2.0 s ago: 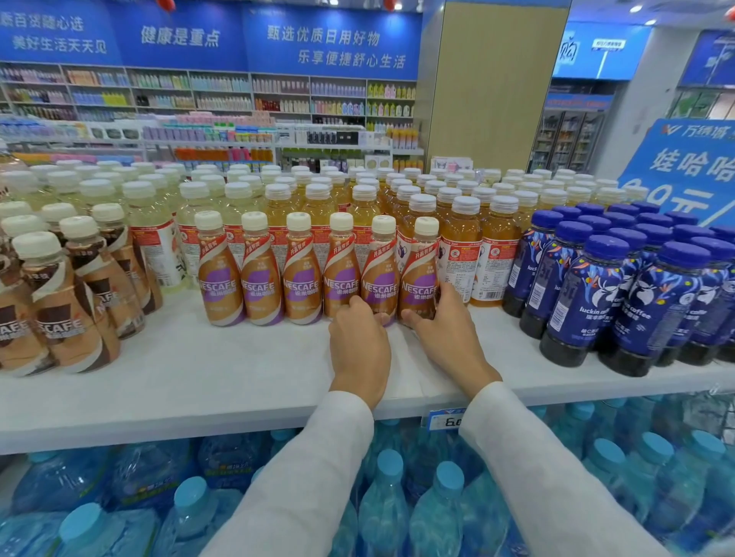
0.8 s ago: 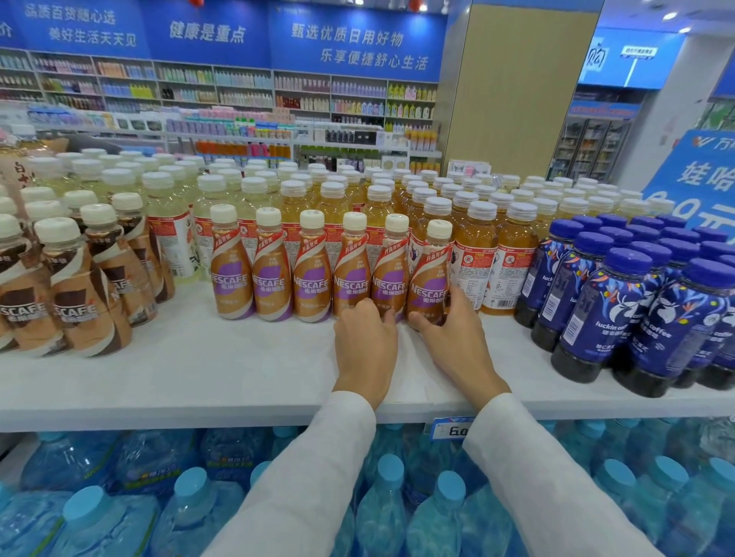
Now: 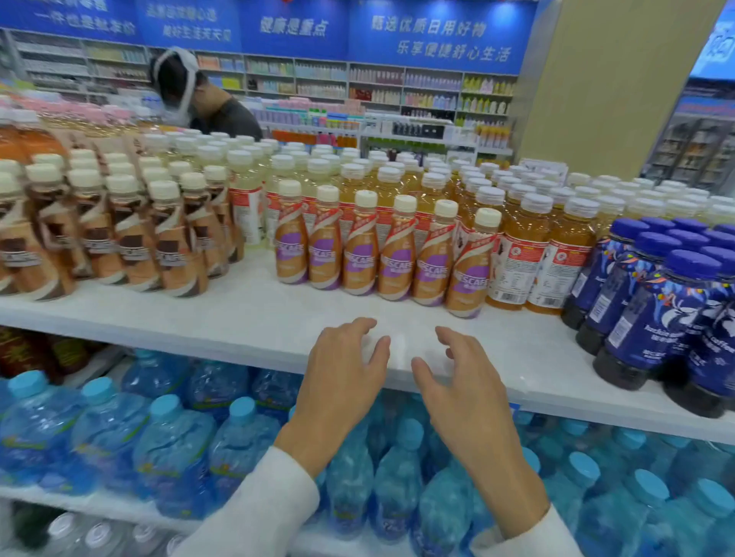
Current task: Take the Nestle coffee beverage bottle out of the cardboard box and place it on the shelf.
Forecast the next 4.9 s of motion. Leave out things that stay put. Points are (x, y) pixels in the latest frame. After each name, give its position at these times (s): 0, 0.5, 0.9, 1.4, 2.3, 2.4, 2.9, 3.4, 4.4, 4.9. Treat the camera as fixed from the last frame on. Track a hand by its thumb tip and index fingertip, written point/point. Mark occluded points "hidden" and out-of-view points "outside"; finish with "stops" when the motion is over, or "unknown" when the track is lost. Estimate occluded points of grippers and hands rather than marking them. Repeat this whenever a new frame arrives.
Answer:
left hand: (387, 334)/(376, 313) outside unknown
right hand: (417, 353)/(437, 319) outside outside outside outside outside outside outside outside outside

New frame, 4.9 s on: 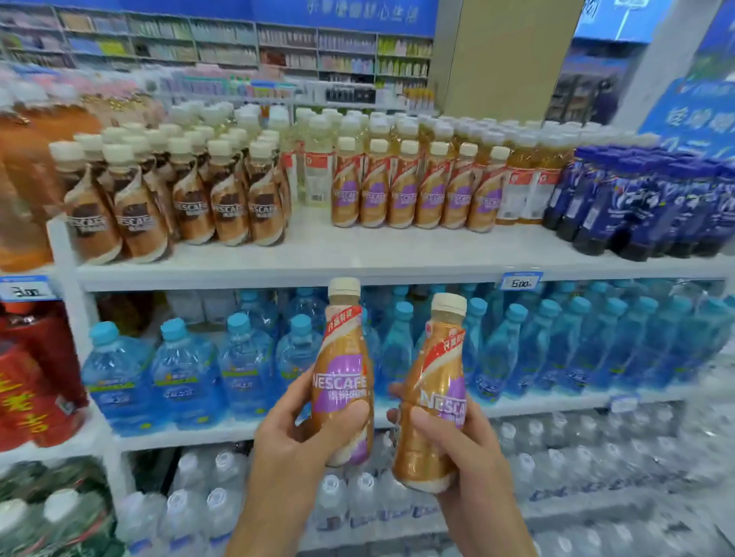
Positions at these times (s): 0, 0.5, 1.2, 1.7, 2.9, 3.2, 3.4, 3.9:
brown and purple Nescafe bottle: (342, 377) (347, 249) (349, 200) (349, 192) (351, 192) (354, 192) (354, 192) hidden
brown and purple Nescafe bottle: (434, 396) (398, 260) (383, 202) (381, 193) (381, 194) (385, 193) (385, 193) hidden
left hand: (367, 423)/(342, 368) (366, 278)/(346, 248) (365, 230)/(338, 204) (363, 224)/(338, 206) (364, 224)/(338, 209) (356, 245)/(341, 231) (351, 284)/(339, 268) outside
right hand: (405, 441)/(403, 389) (375, 283)/(387, 269) (371, 230)/(384, 203) (366, 224)/(388, 202) (375, 227)/(387, 211) (386, 249)/(391, 231) (382, 279)/(383, 260) outside

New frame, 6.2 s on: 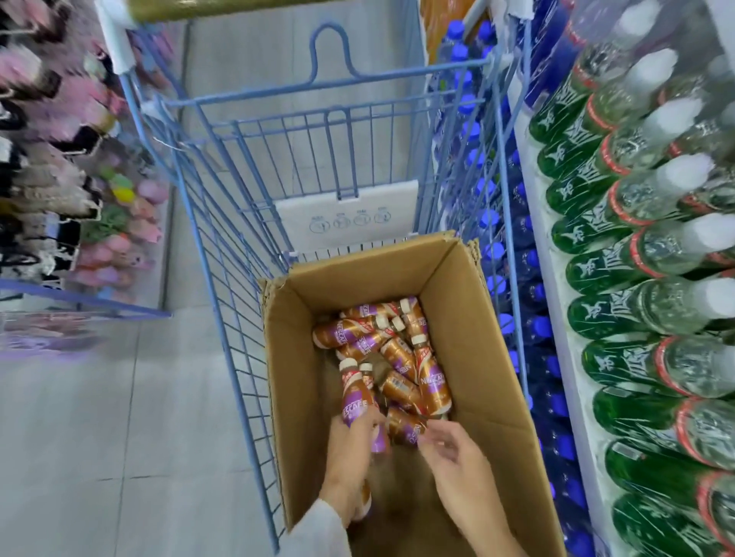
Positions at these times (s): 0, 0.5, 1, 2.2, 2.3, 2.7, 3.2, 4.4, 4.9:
brown and purple Nescafe bottle: (361, 404) (310, 444) (224, 511) hidden hidden hidden hidden hidden hidden
brown and purple Nescafe bottle: (341, 333) (345, 348) (348, 365) hidden hidden hidden hidden hidden hidden

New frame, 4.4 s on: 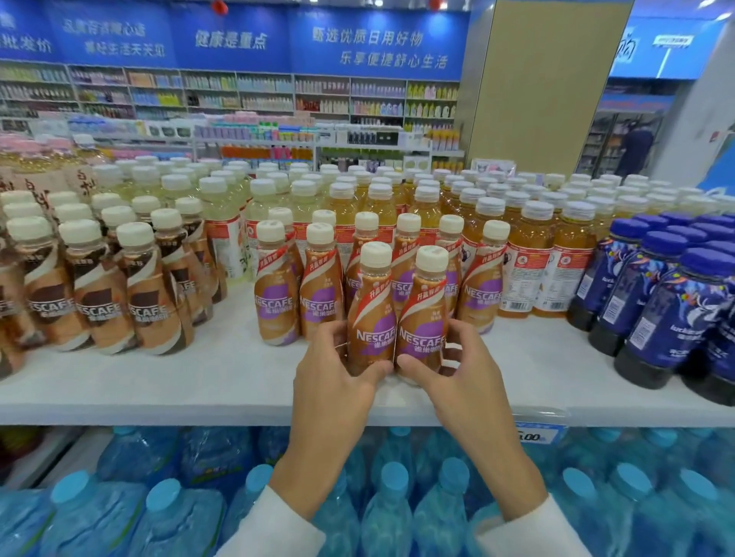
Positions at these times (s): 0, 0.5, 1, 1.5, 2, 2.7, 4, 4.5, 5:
brown and purple Nescafe bottle: (372, 315) (369, 296) (367, 290) (367, 288) (367, 288) hidden hidden hidden hidden
brown and purple Nescafe bottle: (423, 318) (415, 299) (412, 293) (412, 290) (412, 290) hidden hidden hidden hidden
left hand: (394, 359)/(354, 321) (377, 337)/(351, 316) (380, 328)/(349, 311) (380, 327)/(349, 312) (382, 326)/(349, 315) outside outside outside unknown
right hand: (397, 354)/(430, 318) (398, 332)/(426, 304) (396, 323)/(419, 297) (394, 321)/(423, 294) (394, 327)/(419, 302) outside outside outside outside

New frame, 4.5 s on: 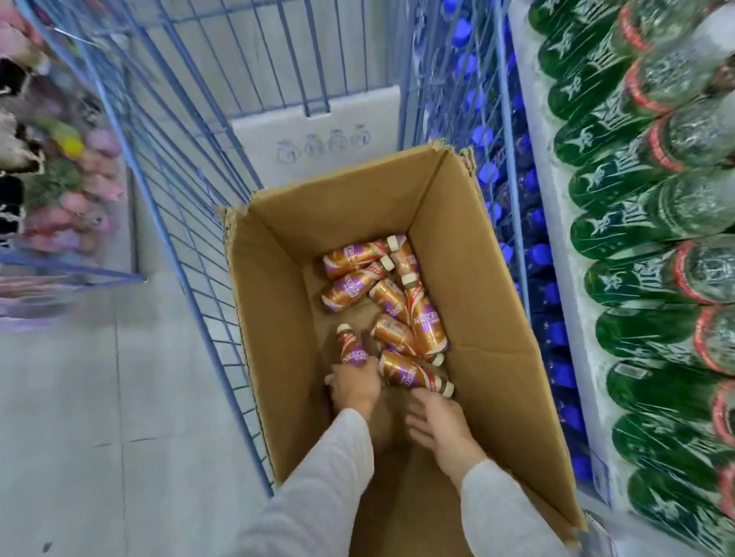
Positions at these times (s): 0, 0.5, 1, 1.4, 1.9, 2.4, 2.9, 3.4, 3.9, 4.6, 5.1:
brown and purple Nescafe bottle: (353, 350) (357, 381) (441, 468) hidden hidden hidden hidden hidden hidden hidden hidden
brown and purple Nescafe bottle: (411, 373) (412, 372) (486, 459) hidden hidden hidden hidden hidden hidden hidden hidden
left hand: (375, 356)/(345, 369) (359, 385)/(338, 378) outside/(414, 430) unknown
right hand: (412, 392)/(412, 396) (401, 345)/(390, 357) (431, 487)/(414, 434) unknown

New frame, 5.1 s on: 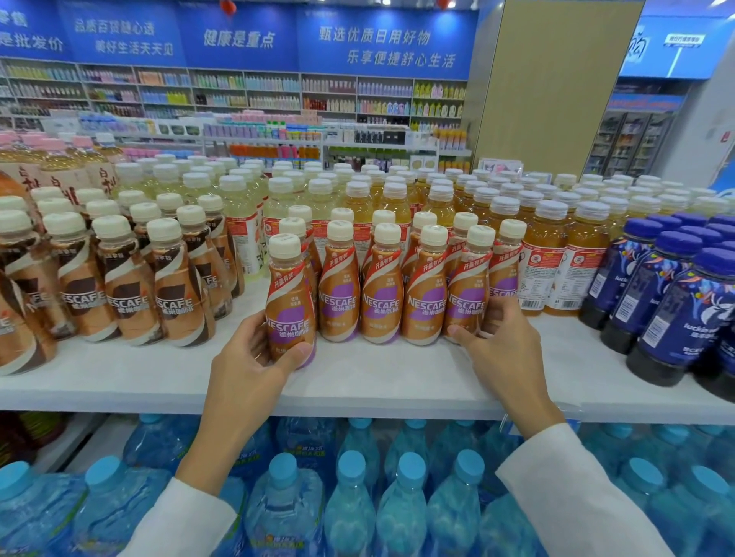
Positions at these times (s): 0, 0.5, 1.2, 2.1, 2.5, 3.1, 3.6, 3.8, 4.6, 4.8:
left hand: (308, 344)/(274, 306) (306, 344)/(276, 307) (309, 342)/(277, 310) outside unknown
right hand: (449, 324)/(481, 298) (451, 322)/(482, 297) (455, 326)/(481, 298) outside unknown

